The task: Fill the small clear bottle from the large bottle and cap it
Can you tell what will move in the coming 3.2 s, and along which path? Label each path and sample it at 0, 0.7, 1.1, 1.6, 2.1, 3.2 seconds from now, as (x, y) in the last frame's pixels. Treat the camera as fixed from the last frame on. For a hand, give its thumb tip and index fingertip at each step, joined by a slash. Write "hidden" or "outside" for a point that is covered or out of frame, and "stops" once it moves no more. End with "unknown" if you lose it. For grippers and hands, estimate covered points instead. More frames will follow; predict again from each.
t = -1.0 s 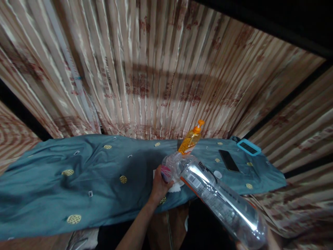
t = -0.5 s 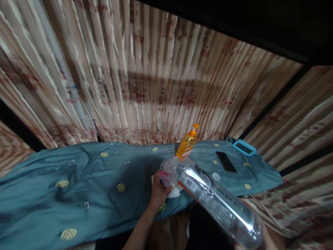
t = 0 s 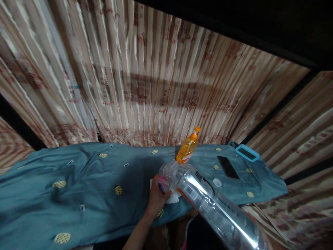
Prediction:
right hand: (242, 226)/(239, 207) (238, 210)/(233, 200) (236, 215)/(233, 199) (243, 220)/(236, 211) (236, 220)/(238, 221) (248, 211)/(235, 202)

